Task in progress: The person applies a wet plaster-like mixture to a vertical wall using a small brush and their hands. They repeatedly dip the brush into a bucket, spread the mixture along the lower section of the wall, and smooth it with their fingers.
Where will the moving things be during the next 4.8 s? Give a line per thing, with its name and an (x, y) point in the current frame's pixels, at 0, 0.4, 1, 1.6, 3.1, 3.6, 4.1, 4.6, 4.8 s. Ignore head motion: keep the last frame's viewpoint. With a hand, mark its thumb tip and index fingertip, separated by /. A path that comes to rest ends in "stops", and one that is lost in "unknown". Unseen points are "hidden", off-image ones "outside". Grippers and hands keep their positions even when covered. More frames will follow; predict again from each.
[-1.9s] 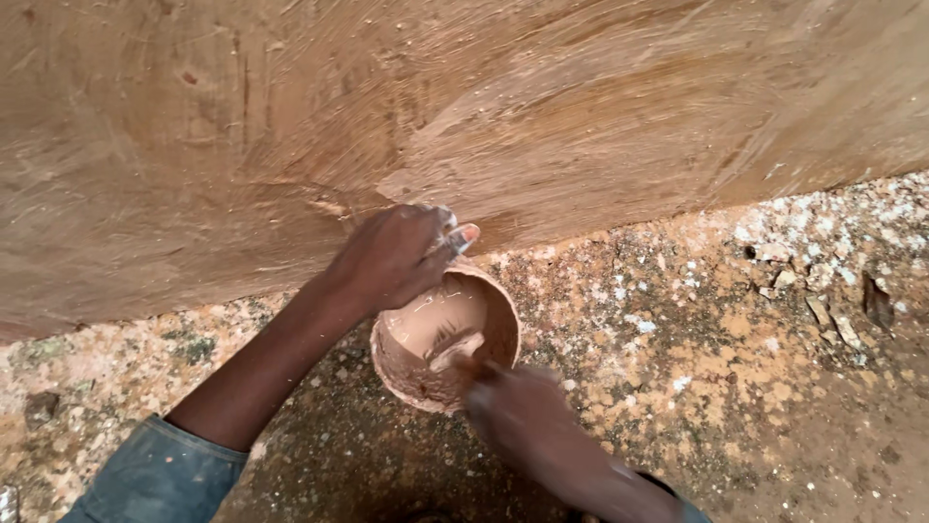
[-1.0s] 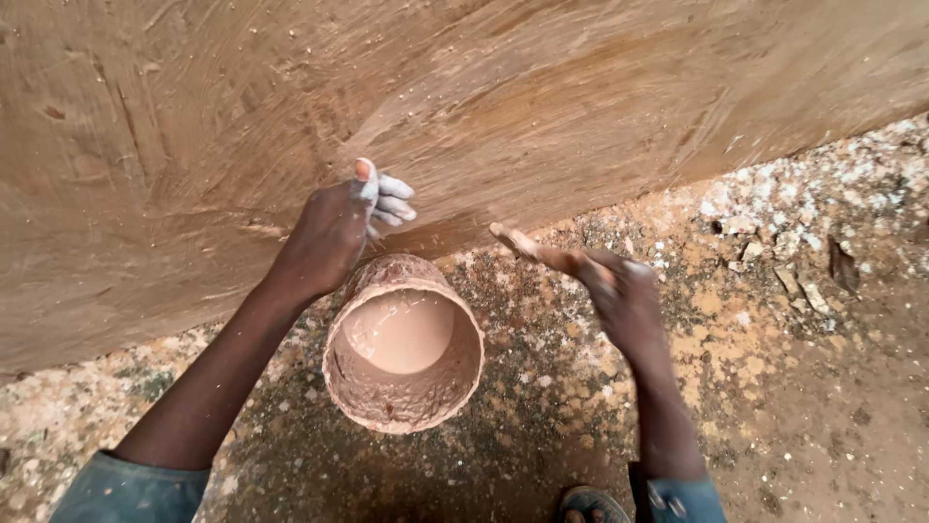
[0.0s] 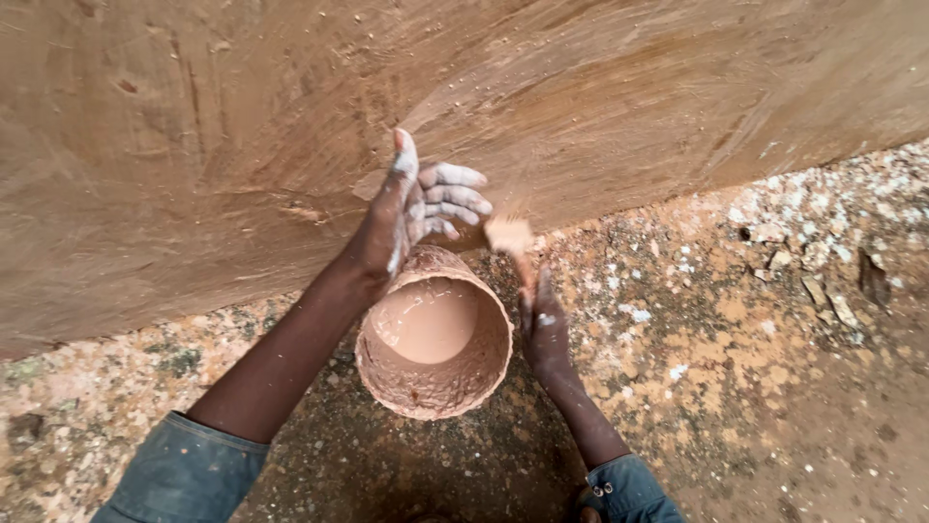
small wooden-handled paintbrush: (517, 253) (502, 283) (539, 231) (512, 274) (593, 243) (495, 344) (456, 334) (433, 328) (452, 325)
left hand: (393, 139)/(477, 185) (417, 156)/(476, 199) (455, 189)/(452, 215) (434, 187)/(457, 219) (468, 213)/(457, 213) (408, 255)/(401, 217) (464, 219)/(455, 182) (471, 196)/(484, 154) (447, 187)/(463, 158)
right hand: (529, 293)/(546, 264) (517, 302)/(521, 278) (559, 275)/(563, 254) (530, 291)/(525, 275) (625, 280)/(608, 272) (520, 374)/(508, 364) (441, 343)/(452, 341) (429, 344)/(449, 325) (477, 325)/(484, 322)

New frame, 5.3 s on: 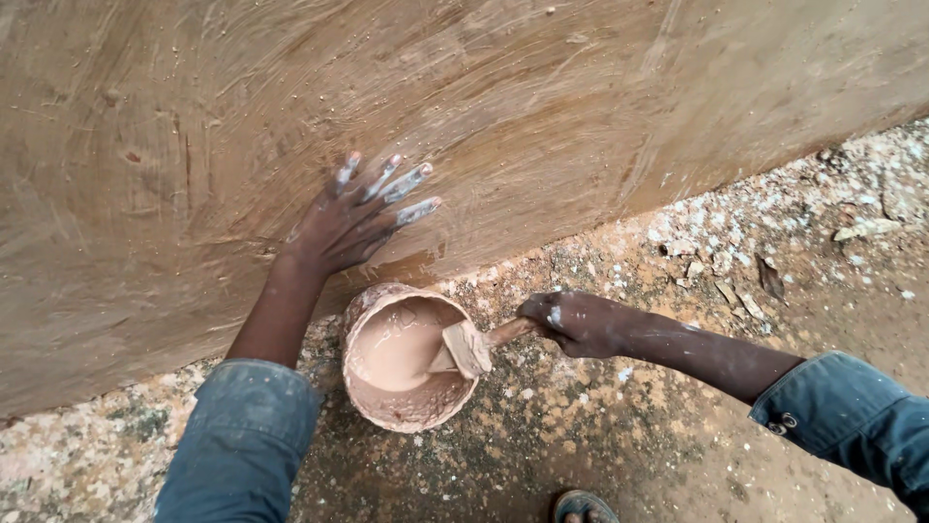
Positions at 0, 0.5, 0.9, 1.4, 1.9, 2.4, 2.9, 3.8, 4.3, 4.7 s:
small wooden-handled paintbrush: (486, 341) (474, 350) (489, 327) (489, 287) (470, 241) (576, 96) (444, 266) (624, 154) (374, 246) (585, 148)
left hand: (398, 225)/(436, 200) (424, 223)/(458, 198) (420, 207)/(452, 176) (410, 222)/(440, 190) (406, 218)/(438, 180) (387, 194)/(371, 128) (411, 211)/(402, 143) (439, 211)/(440, 146) (398, 191)/(379, 124) (418, 205)/(415, 144)
right hand: (541, 334)/(520, 319) (516, 343)/(527, 344) (529, 314)/(529, 330) (491, 290)/(480, 292) (491, 244)/(488, 271) (598, 138)/(565, 165) (455, 262)/(485, 289) (623, 180)/(601, 187) (385, 246)/(386, 266) (592, 171)/(577, 186)

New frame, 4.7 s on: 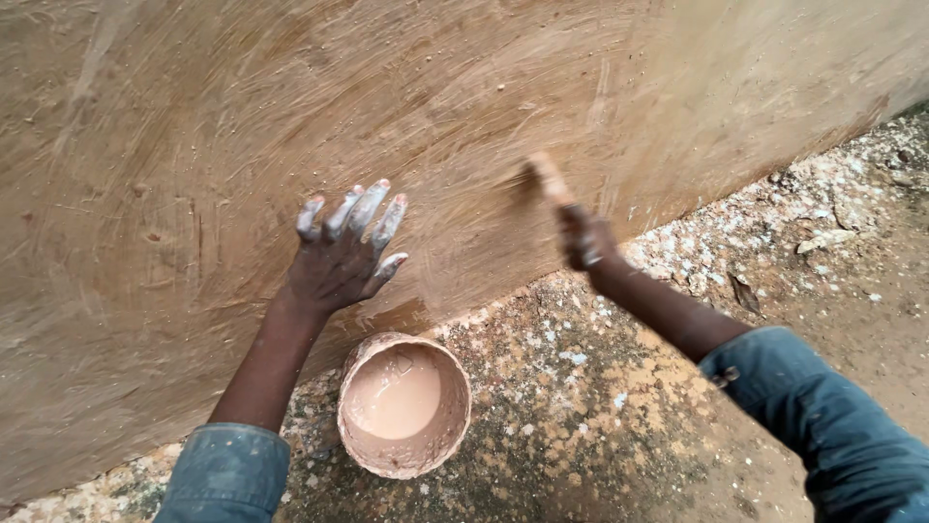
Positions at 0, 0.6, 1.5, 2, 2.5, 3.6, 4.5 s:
small wooden-handled paintbrush: (556, 190) (454, 258) (643, 207) (382, 285) (550, 184) (334, 302) (393, 258)
left hand: (406, 254)/(399, 201) (423, 253)/(426, 206) (423, 241)/(421, 203) (387, 232)/(382, 189) (395, 235)/(387, 198) (286, 229)/(262, 200) (309, 223)/(283, 189)
right hand: (565, 210)/(554, 224) (468, 267)/(468, 285) (635, 218)/(623, 228) (399, 291)/(403, 317) (558, 211)/(547, 228) (359, 318)/(361, 331) (388, 287)/(396, 301)

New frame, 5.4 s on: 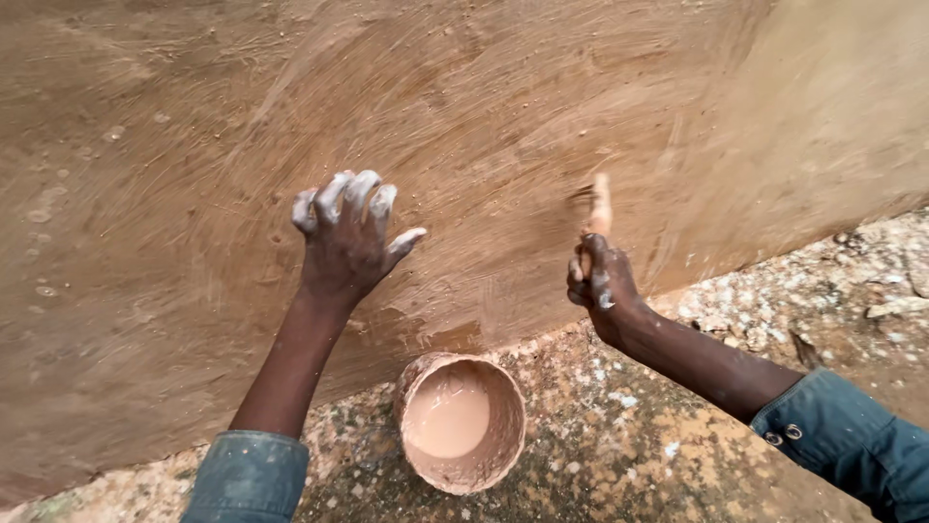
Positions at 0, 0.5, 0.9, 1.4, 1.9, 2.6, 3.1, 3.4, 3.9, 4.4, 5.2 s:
small wooden-handled paintbrush: (599, 215) (411, 297) (373, 329) (657, 187) (455, 250) (590, 178) (755, 152) (564, 201) (445, 236) (667, 177) (545, 216)
left hand: (423, 234)/(387, 190) (377, 237)/(352, 200) (368, 243)/(347, 210) (394, 256)/(374, 220) (375, 209)/(354, 181) (514, 206)/(519, 247) (461, 190)/(476, 232) (506, 207)/(503, 210) (573, 269)/(531, 204) (510, 232)/(474, 185) (508, 229)/(477, 163)
right hand: (581, 238)/(571, 251) (390, 319)/(400, 337) (376, 337)/(378, 356) (642, 209)/(629, 218) (455, 302)/(452, 293) (600, 203)/(590, 204) (732, 157)/(720, 168) (555, 237)/(555, 236) (515, 289)/(511, 302) (648, 201)/(644, 206) (564, 237)/(564, 254)

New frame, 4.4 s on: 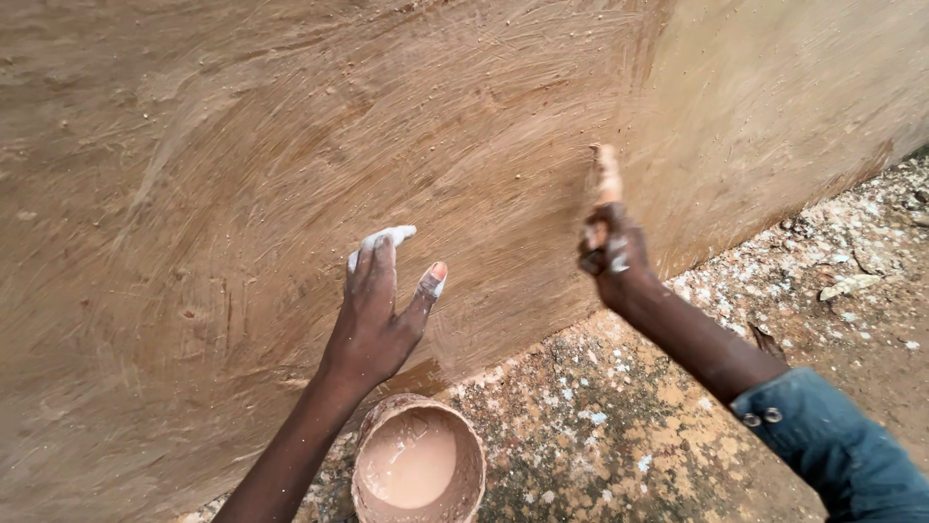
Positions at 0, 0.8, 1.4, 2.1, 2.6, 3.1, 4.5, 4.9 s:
small wooden-handled paintbrush: (607, 189) (495, 240) (630, 149) (640, 136) (648, 127) (494, 235) (477, 282) (435, 370)
left hand: (443, 271)/(405, 226) (437, 270)/(395, 209) (438, 259)/(398, 207) (455, 266)/(428, 223) (508, 263)/(479, 223) (427, 250)/(400, 226) (410, 248)/(400, 233) (401, 264)/(387, 242)
right hand: (591, 215)/(589, 219) (515, 259)/(519, 275) (616, 161)/(603, 186) (433, 343)/(430, 350) (666, 142)/(657, 151) (490, 294)/(491, 288) (482, 332)/(483, 336) (443, 377)/(438, 369)

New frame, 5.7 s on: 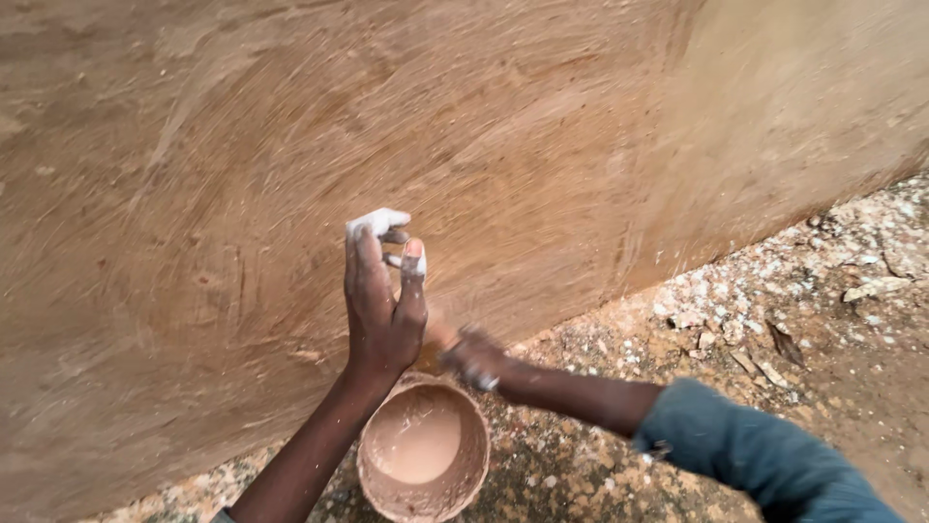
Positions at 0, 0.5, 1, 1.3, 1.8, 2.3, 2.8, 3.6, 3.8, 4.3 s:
small wooden-handled paintbrush: (440, 337) (559, 234) (493, 262) (405, 361) (711, 126) (432, 332) (712, 83) (450, 383) (492, 439) (446, 463)
left hand: (417, 244)/(403, 219) (418, 238)/(405, 218) (380, 236)/(373, 221) (390, 239)/(377, 219) (380, 241)/(368, 220) (397, 246)/(383, 220) (443, 312)/(436, 295) (372, 316)/(368, 317) (361, 381)/(353, 389) (357, 418)/(369, 426)
right hand: (437, 358)/(444, 362) (567, 254)/(559, 269) (501, 300)/(515, 315) (429, 360)/(431, 366) (675, 166)/(676, 164) (439, 341)/(458, 343) (670, 138)/(685, 132) (488, 410)/(486, 395) (523, 448)/(538, 449) (469, 466)/(481, 466)

